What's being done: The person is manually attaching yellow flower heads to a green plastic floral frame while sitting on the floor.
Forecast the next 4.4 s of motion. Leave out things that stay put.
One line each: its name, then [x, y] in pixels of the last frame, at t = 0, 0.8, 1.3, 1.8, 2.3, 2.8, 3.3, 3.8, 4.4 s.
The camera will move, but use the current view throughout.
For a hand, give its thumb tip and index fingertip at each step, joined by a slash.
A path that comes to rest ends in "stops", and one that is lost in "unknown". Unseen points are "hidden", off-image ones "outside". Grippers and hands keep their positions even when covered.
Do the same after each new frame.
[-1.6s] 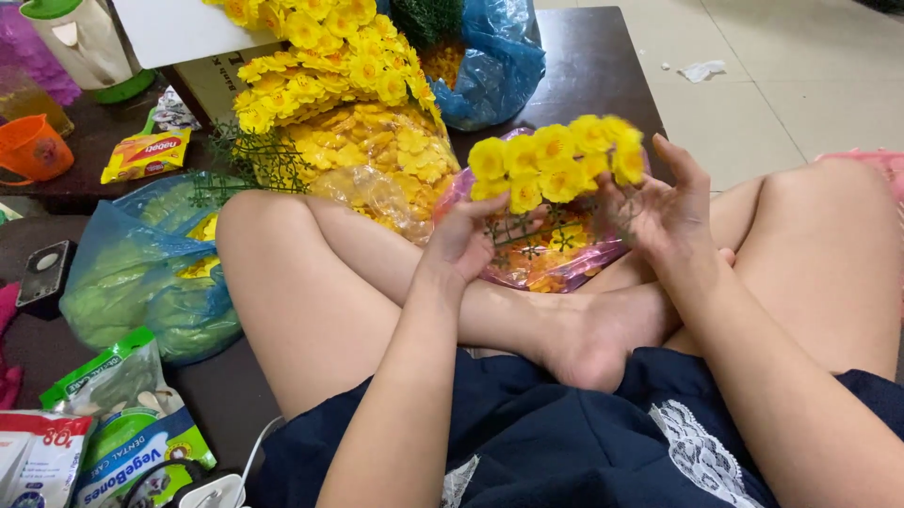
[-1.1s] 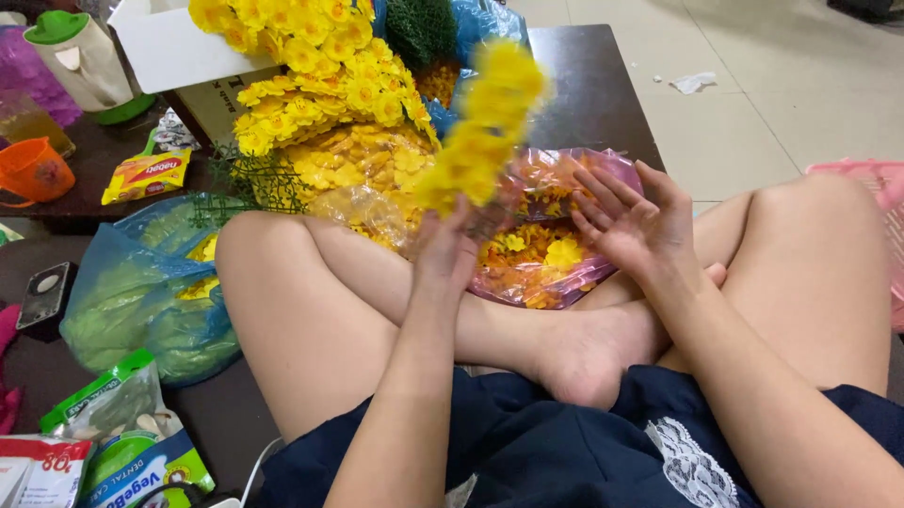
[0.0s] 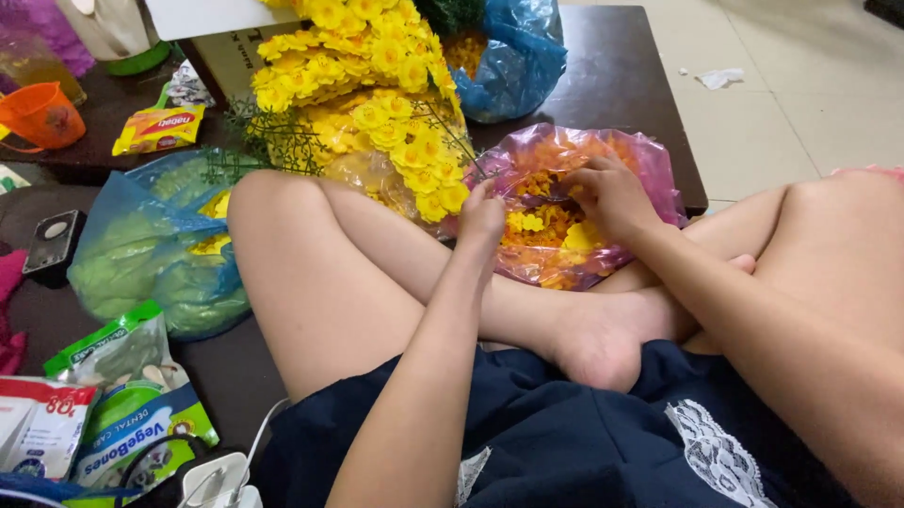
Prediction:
yellow artificial flower head: [525, 222] [547, 222] [532, 190] [558, 197] [553, 206] [564, 208] [543, 188] [564, 203] [584, 216]
left hand: [499, 202]/[492, 182] [527, 231]/[534, 216] [530, 193]/[509, 186] [532, 205]/[530, 197] [545, 201]/[535, 193] [568, 210]/[572, 204] [533, 189]/[535, 184] [564, 203]/[558, 201] [574, 213]/[574, 210]
right hand: [579, 194]/[564, 188] [577, 198]/[582, 182] [578, 194]/[583, 184] [560, 201]/[571, 199] [555, 218]/[565, 207] [572, 207]/[576, 208] [586, 197]/[584, 182] [594, 208]/[598, 197] [589, 218]/[593, 215]

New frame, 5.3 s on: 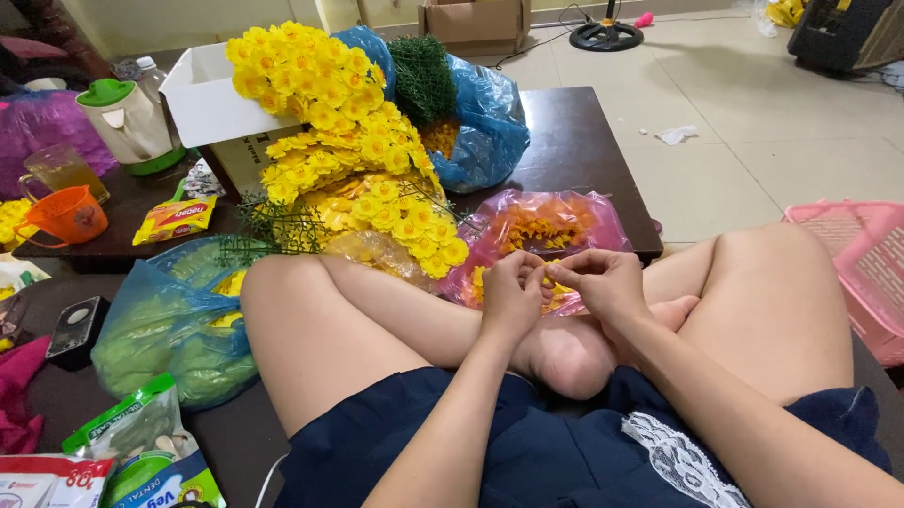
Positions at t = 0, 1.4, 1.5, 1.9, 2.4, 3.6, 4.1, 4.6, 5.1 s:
yellow artificial flower head: [551, 268] [591, 249] [591, 249] [579, 244] [552, 254] [529, 255] [534, 251] [568, 244] [574, 243]
left hand: [541, 270]/[547, 269] [559, 301]/[557, 270] [550, 300]/[551, 276] [549, 271]/[539, 262] [519, 256]/[517, 250] [522, 245]/[518, 240] [526, 248]/[526, 239] [523, 267]/[532, 256] [541, 283]/[544, 270]
right hand: [550, 272]/[559, 264] [588, 247]/[594, 244] [587, 247]/[592, 243] [565, 241]/[581, 237] [544, 271]/[559, 253] [530, 267]/[532, 258] [535, 260]/[544, 250] [571, 236]/[576, 234] [585, 242]/[590, 234]

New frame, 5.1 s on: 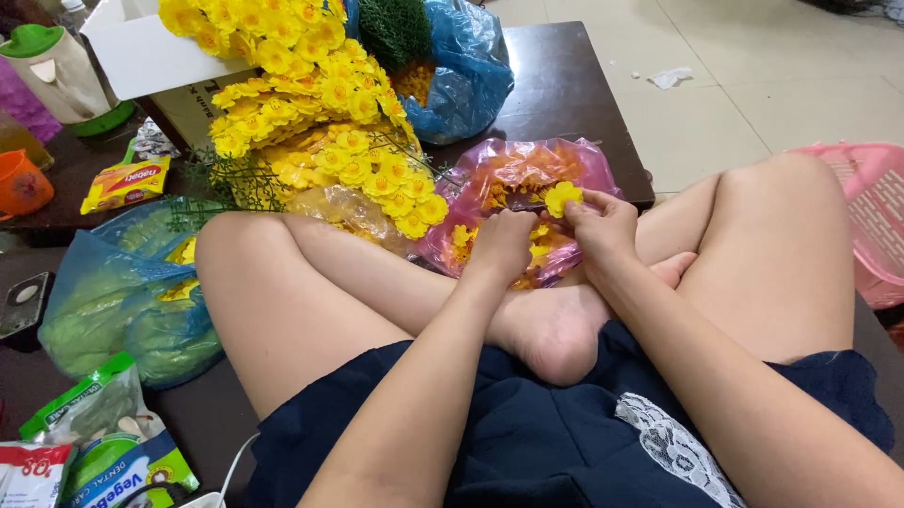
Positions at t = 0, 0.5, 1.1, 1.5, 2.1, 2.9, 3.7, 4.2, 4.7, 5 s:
yellow artificial flower head: [562, 199] [566, 194] [545, 198] [570, 190] [560, 184] [553, 192] [516, 211] [522, 211] stops
left hand: [528, 244]/[530, 230] [524, 228]/[516, 210] [529, 215]/[508, 206] [527, 214]/[516, 211] [523, 216]/[510, 214] [515, 203]/[507, 205] [509, 208]/[504, 201] [510, 209]/[508, 200] stops
right hand: [575, 198]/[580, 189] [552, 195]/[569, 186] [517, 232]/[550, 188] [555, 198]/[582, 184] [533, 207]/[566, 177] [535, 205]/[557, 183] [517, 224]/[525, 208] [516, 223]/[528, 206] stops

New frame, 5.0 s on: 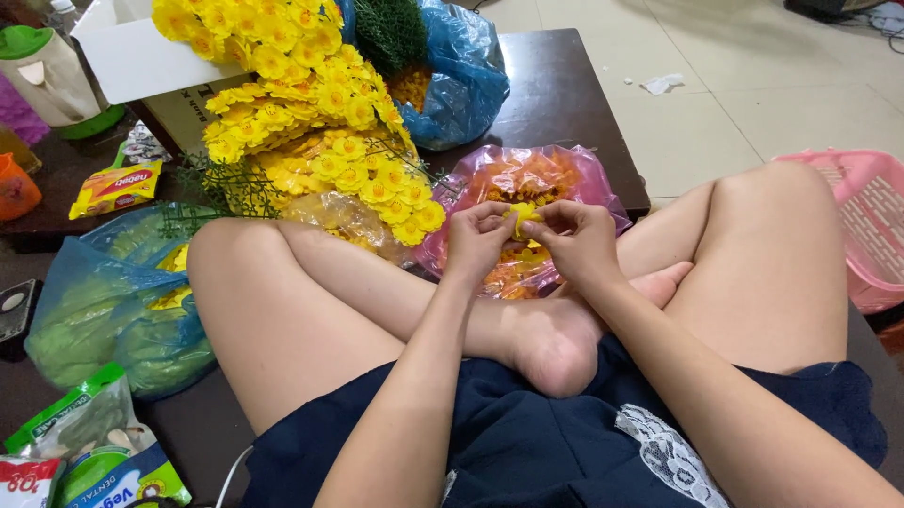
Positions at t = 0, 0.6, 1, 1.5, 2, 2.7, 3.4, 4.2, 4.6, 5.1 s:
green plastic floral frame with yellow flowers: [381, 186] [381, 186] [381, 186] [381, 186] [381, 186] [381, 186] [381, 186] [359, 167] [519, 263] [533, 283]
yellow artificial flower head: [524, 217] [528, 215] [531, 217] [536, 215] [537, 219] [533, 223] [528, 224] [548, 204] [552, 191] [554, 187]
left hand: [515, 213]/[513, 208] [520, 212]/[519, 209] [514, 212]/[515, 205] [516, 213]/[515, 216] [516, 214]/[516, 214] [515, 213]/[506, 201] [510, 210]/[502, 202] [430, 180]/[425, 151] [563, 256]/[580, 247] [531, 177]/[506, 161]
right hand: [522, 229]/[532, 216] [527, 228]/[540, 217] [524, 220]/[547, 199] [524, 217]/[547, 196] [527, 213]/[549, 198] [523, 219]/[542, 200] [523, 227]/[540, 204] [544, 202]/[548, 200] [570, 191]/[557, 201] [544, 211]/[550, 177]

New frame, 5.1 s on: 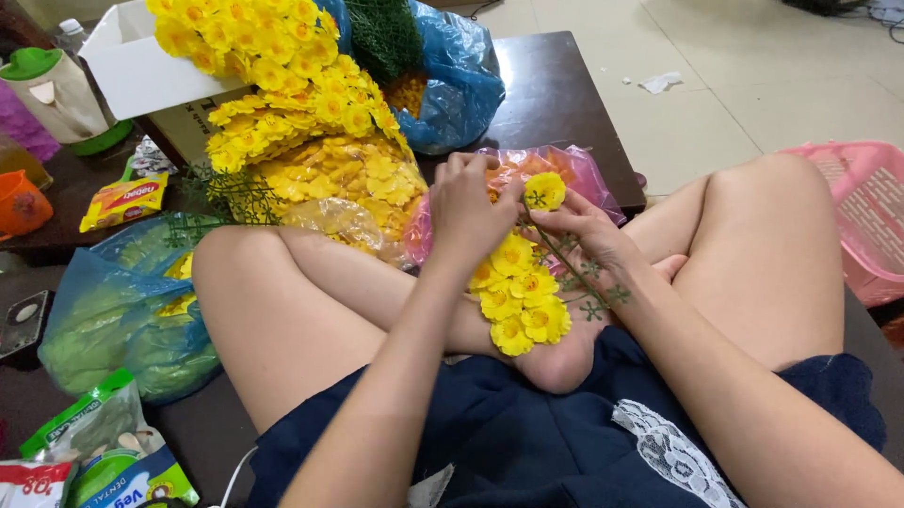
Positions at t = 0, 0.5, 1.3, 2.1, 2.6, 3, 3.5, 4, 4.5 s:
green plastic floral frame with yellow flowers: [525, 286] [474, 289] [469, 324] [467, 325] [468, 323] [473, 318] [477, 318] [475, 318] [378, 276]
yellow artificial flower head: [544, 192] [545, 200] [509, 237] [509, 243] [508, 245] [518, 238] [523, 239] [519, 234] [403, 231]
left hand: [521, 183]/[496, 168] [510, 225]/[503, 219] [490, 252]/[490, 235] [495, 252]/[498, 245] [494, 251]/[497, 248] [501, 245]/[508, 245] [520, 242]/[502, 241] [500, 243]/[502, 244] [383, 228]/[392, 219]
right hand: [534, 216]/[540, 182] [526, 212]/[545, 194] [509, 240]/[506, 232] [508, 245]/[514, 233] [504, 251]/[514, 239] [517, 246]/[526, 237] [524, 244]/[530, 235] [514, 234]/[528, 228] [524, 222]/[532, 228]

